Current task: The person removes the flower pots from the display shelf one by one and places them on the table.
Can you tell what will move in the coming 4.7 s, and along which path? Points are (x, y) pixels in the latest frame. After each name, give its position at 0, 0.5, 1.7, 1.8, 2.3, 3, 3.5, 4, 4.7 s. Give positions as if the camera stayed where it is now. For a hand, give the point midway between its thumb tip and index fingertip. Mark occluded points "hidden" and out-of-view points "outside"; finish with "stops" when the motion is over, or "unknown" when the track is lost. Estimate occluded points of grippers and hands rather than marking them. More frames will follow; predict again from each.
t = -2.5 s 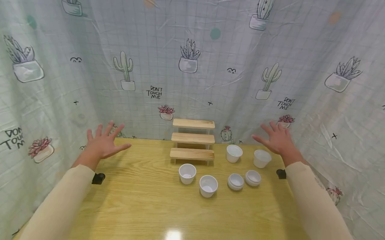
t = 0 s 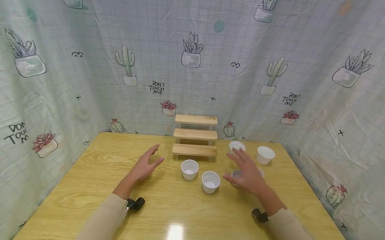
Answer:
white plastic flower pot: (211, 182) (211, 182) (211, 182) (211, 182) (210, 182) (210, 181) (211, 180) (211, 178) (211, 172)
left hand: (160, 151) (162, 148) (171, 148) stops
right hand: (225, 166) (218, 173) (210, 176) (210, 176) (209, 179) (209, 180) (209, 180) (209, 177) (210, 171)

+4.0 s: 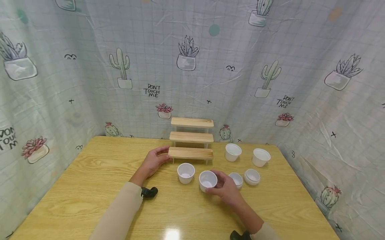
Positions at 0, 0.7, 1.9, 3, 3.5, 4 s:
white plastic flower pot: (208, 181) (208, 175) (207, 159) (204, 145) (200, 137) (197, 132)
right hand: (206, 180) (207, 174) (207, 158) (204, 143) (200, 137) (197, 131)

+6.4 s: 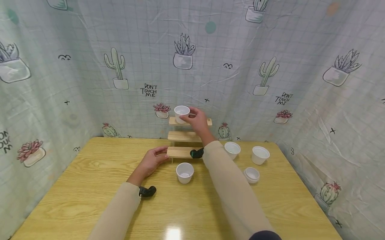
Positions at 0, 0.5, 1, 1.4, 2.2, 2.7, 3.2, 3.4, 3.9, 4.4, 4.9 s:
right hand: (181, 112) (180, 112) (180, 112) (180, 112) (189, 116) (189, 130) (192, 145) (193, 151) (192, 162) (188, 170) (185, 171)

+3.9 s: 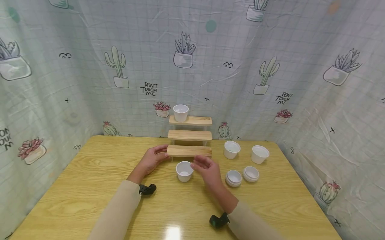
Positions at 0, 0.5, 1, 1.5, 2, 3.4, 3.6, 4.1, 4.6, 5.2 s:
white plastic flower pot: (185, 171) (185, 171) (184, 171) (185, 171) (184, 171) (188, 172) (189, 171) (190, 171) (192, 169) (195, 163)
right hand: (192, 161) (188, 168) (185, 170) (184, 170) (183, 170) (186, 171) (188, 171) (189, 170) (191, 168) (194, 162)

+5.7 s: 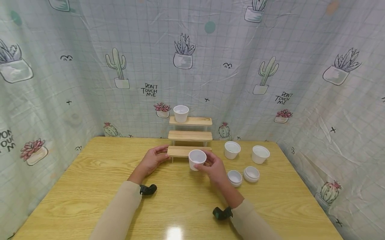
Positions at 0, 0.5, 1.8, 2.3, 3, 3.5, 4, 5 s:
white plastic flower pot: (197, 160) (199, 154) (202, 140) (202, 135) (204, 126) (203, 122) (204, 118) (204, 114)
right hand: (196, 158) (199, 153) (202, 138) (202, 133) (204, 124) (203, 120) (203, 116) (204, 112)

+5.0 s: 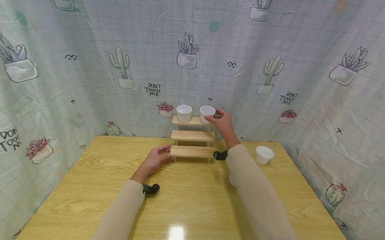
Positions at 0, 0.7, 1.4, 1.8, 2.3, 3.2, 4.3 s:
right hand: (207, 112) (206, 112) (206, 112) (206, 112) (208, 113) (217, 121) (226, 139)

